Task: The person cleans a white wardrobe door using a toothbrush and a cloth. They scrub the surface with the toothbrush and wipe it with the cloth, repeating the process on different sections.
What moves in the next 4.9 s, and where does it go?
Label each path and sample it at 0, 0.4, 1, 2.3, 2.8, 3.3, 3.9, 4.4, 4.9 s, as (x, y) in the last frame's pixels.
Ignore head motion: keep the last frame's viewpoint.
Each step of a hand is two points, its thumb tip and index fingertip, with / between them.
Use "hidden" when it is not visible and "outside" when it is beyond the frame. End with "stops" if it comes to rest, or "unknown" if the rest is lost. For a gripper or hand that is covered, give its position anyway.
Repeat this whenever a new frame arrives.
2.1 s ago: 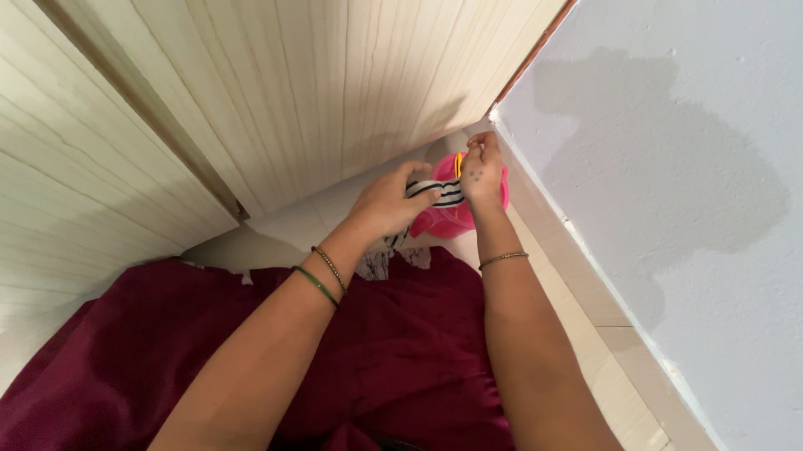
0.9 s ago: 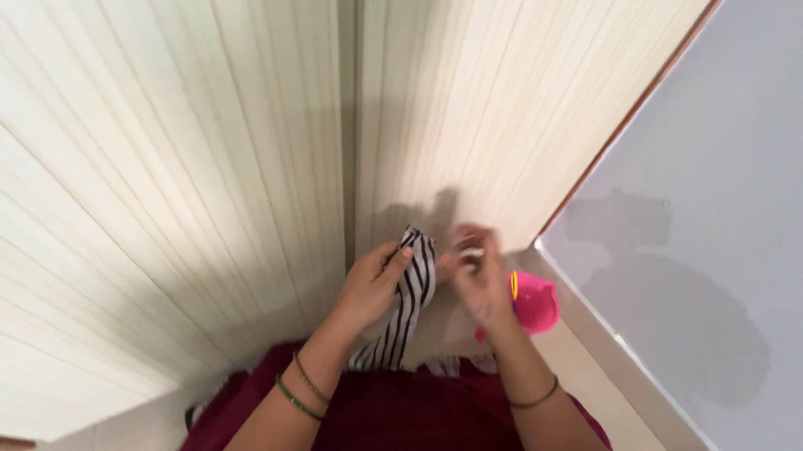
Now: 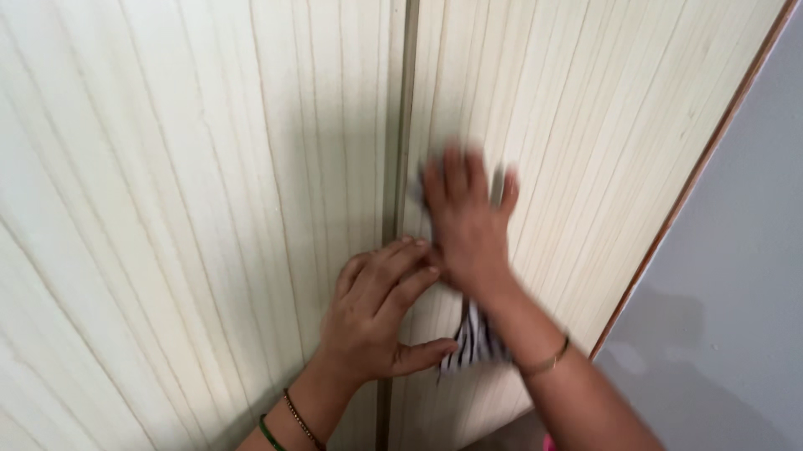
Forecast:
black and white striped cloth: (474, 328) (458, 361) (479, 254) (455, 205) (498, 202) (508, 178) (485, 186) (489, 197) (465, 225)
left hand: (456, 334)/(430, 264) (460, 341)/(430, 258) (463, 318)/(436, 239) (501, 232)/(400, 106) (510, 236)/(432, 118) (515, 243)/(439, 123) (511, 244)/(437, 126) (508, 247)/(436, 129) (503, 254)/(432, 133)
right hand: (415, 243)/(434, 171) (400, 271)/(409, 211) (487, 110)/(539, 46) (400, 32)/outside (514, 34)/outside outside (484, 27)/outside (519, 19)/outside (454, 53)/(453, 0)

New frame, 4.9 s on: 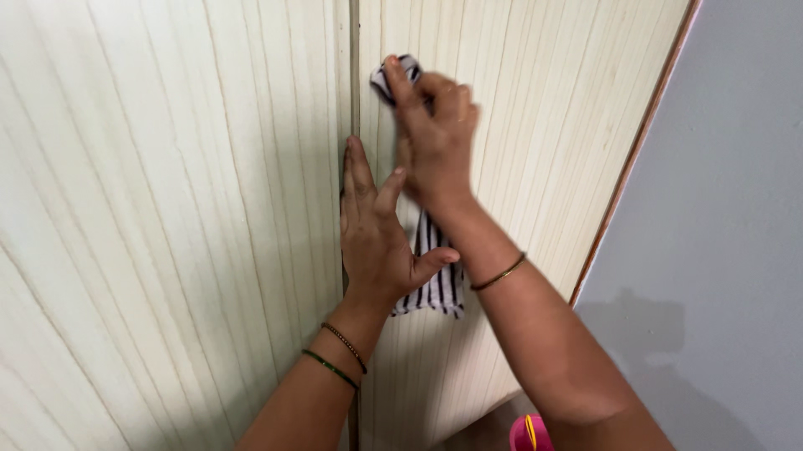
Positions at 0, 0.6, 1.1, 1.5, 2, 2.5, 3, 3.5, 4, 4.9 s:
black and white striped cloth: (429, 236) (436, 301) (503, 297) (457, 249) (465, 272) (453, 268) (499, 244) (420, 238) (444, 220) (546, 186)
left hand: (457, 256)/(396, 163) (457, 258)/(403, 166) (460, 263)/(403, 169) (457, 261)/(403, 169) (449, 223)/(398, 158) (445, 216)/(401, 157) (463, 227)/(412, 158) (456, 253)/(400, 181) (462, 259)/(402, 179) (566, 296)/(525, 217)
right hand: (412, 96)/(408, 57) (411, 194)/(452, 136) (470, 173)/(519, 148) (448, 135)/(510, 76) (428, 160)/(474, 98) (408, 164)/(443, 106) (509, 110)/(555, 75) (320, 122)/(341, 35) (384, 96)/(430, 14) (586, 63)/(609, 34)

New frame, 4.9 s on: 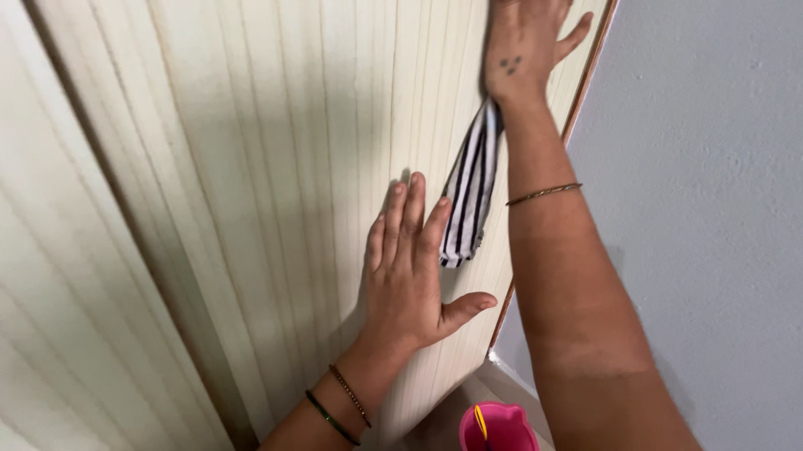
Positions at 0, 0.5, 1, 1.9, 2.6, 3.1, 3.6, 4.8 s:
black and white striped cloth: (477, 157) (466, 184) (507, 134) (456, 271) (478, 263) (421, 315) (458, 301) (439, 344)
left hand: (492, 299)/(436, 196) (501, 296)/(465, 201) (497, 258)/(461, 196) (494, 290)/(456, 204) (494, 326)/(470, 222) (460, 329)/(427, 245) (491, 310)/(469, 259) (490, 329)/(468, 269)
right hand: outside (449, 31)/outside (559, 3)/outside (488, 160)/(520, 144) (494, 159)/(519, 121) (407, 241)/(436, 194) (494, 223)/(517, 208) (454, 248)/(486, 231)

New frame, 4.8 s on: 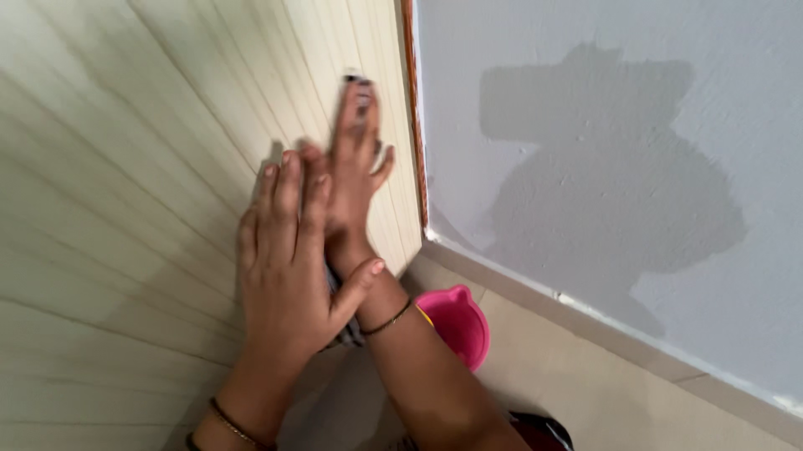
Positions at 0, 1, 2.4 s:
black and white striped cloth: (339, 282) (424, 226) (385, 254)
left hand: (380, 258)/(319, 175) (400, 193)/(362, 168) (403, 285)/(387, 261)
right hand: (316, 140)/(365, 94) (395, 158)/(405, 127) (400, 182)/(398, 152)

